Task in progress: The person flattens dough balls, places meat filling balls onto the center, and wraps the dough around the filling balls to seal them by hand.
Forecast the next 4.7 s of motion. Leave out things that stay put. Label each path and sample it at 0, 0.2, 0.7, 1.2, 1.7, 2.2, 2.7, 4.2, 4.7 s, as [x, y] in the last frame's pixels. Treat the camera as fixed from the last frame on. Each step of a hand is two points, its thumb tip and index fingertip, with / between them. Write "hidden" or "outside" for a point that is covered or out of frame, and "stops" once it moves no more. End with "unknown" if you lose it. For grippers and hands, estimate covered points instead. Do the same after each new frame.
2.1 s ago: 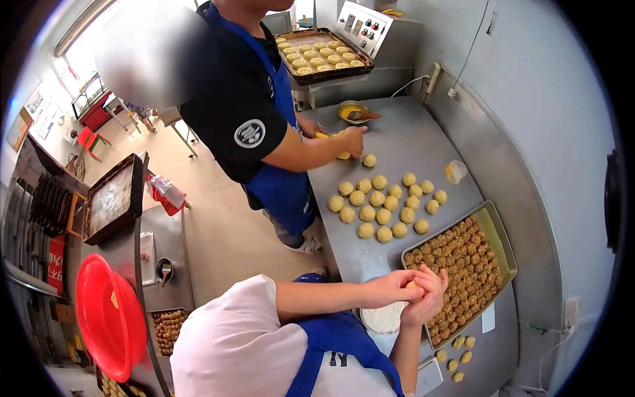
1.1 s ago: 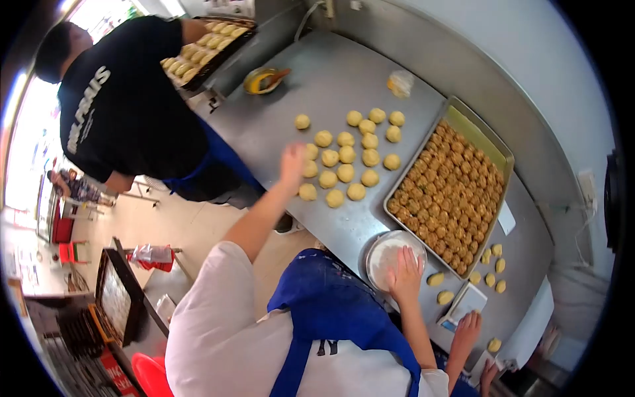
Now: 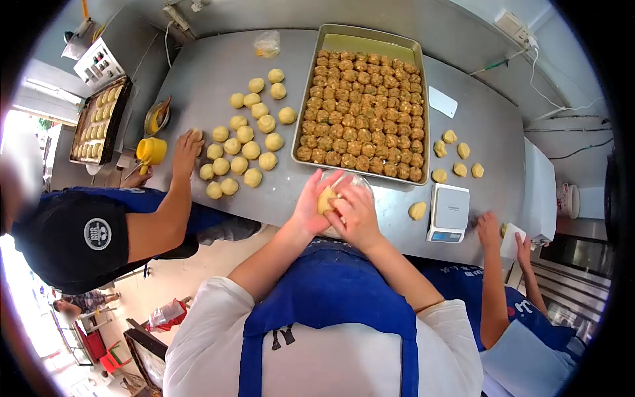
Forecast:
yellow dough piece: [326, 200] [336, 195] [328, 216] [305, 192] [308, 166] [301, 157] [338, 176] [347, 198] [351, 189]
meat filling ball: hidden hidden hidden hidden [343, 50] [336, 48] [339, 174] [349, 198] [353, 190]
left hand: [318, 173]/[344, 174] [315, 166]/[359, 174] [301, 152]/[347, 154] [272, 134]/[331, 131] [290, 149]/[305, 147] [296, 142]/[302, 139] [333, 169]/[345, 163] [339, 191]/[347, 163] [345, 199]/[333, 157]
right hand: [331, 213]/[336, 200] [322, 216]/[333, 175] [307, 178]/[308, 152] [303, 170]/[302, 147] [337, 51]/[347, 46] [335, 55]/[345, 47] [325, 192]/[334, 157] [350, 191]/[333, 176] [360, 188]/[340, 173]

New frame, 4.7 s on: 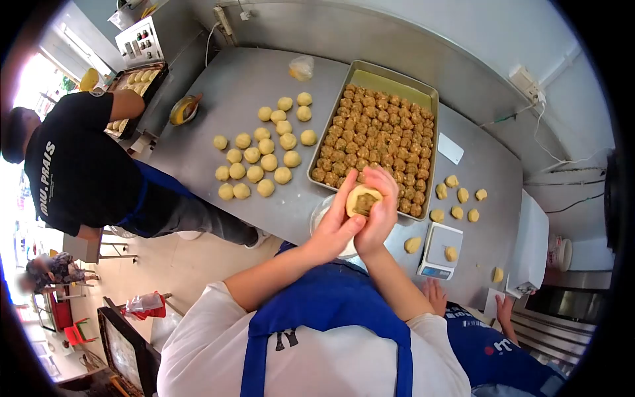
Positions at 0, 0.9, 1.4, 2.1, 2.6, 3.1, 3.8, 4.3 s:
yellow dough piece: [364, 202] [372, 201] [360, 198] [323, 212] [255, 169] [214, 140] stops
yellow dough piece: [412, 244] [412, 244] [412, 244] [412, 244] [412, 244] [412, 244] [358, 231] [327, 229]
left hand: [357, 211]/[352, 175] [361, 203]/[363, 173] [359, 204]/[362, 173] [314, 174]/[337, 173] [241, 154]/[249, 155] [335, 191]/[351, 202] [306, 205]/[322, 207] [315, 192]/[349, 196]
right hand: [373, 200]/[358, 187] [381, 200]/[361, 182] [378, 199]/[365, 176] [315, 208]/[309, 185] [315, 215]/[317, 193] [332, 242]/[338, 220] [367, 236]/[372, 222] [316, 226]/[326, 202]

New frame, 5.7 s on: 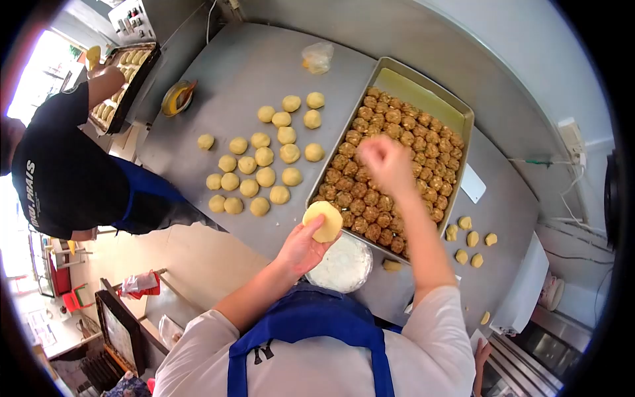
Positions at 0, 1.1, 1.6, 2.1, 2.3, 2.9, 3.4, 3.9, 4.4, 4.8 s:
yellow dough piece: [322, 220] [357, 288] [366, 285] [344, 294] [347, 300] [358, 292] [360, 296] [347, 298] [353, 310] [322, 281]
meat filling ball: [365, 157] [356, 290] [365, 287] [344, 298] [345, 304] [358, 298] [361, 305] hidden hidden hidden
left hand: [312, 214]/[329, 207] [356, 281]/[371, 270] [354, 276]/[373, 270] [334, 288]/[356, 279] [336, 289]/[359, 284] [348, 290]/[368, 269] [351, 298]/[364, 266] [348, 305]/[359, 268] [350, 316]/[372, 285] [316, 257]/[341, 260]
right hand: [362, 153]/[367, 147] [341, 296]/[373, 260] [349, 295]/[361, 271] [344, 310]/[351, 291] [346, 303]/[344, 286] [367, 313]/[364, 290] [363, 310]/[355, 296] [360, 322]/[345, 303] [356, 331]/[346, 308] [308, 305]/[306, 285]

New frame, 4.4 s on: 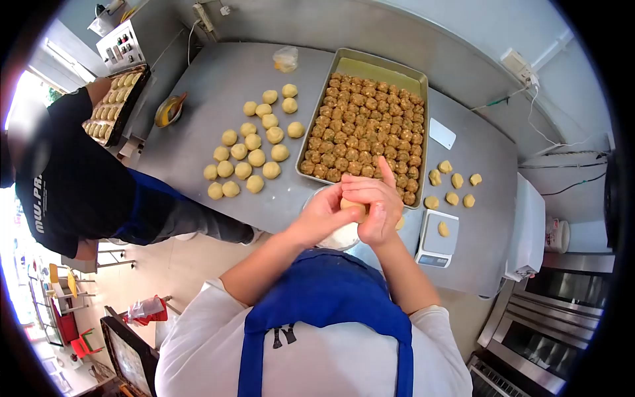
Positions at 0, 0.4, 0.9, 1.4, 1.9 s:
yellow dough piece: [352, 204] [321, 198] [291, 191] [214, 118] [214, 118]
left hand: [350, 200]/[362, 180] [310, 177]/[332, 178] [283, 171]/[295, 171] [240, 145]/[258, 141] [327, 187]/[344, 196]
right hand: [358, 204]/[343, 189] [311, 214]/[305, 192] [285, 192]/[277, 174] [334, 242]/[338, 221] [380, 221]/[385, 210]

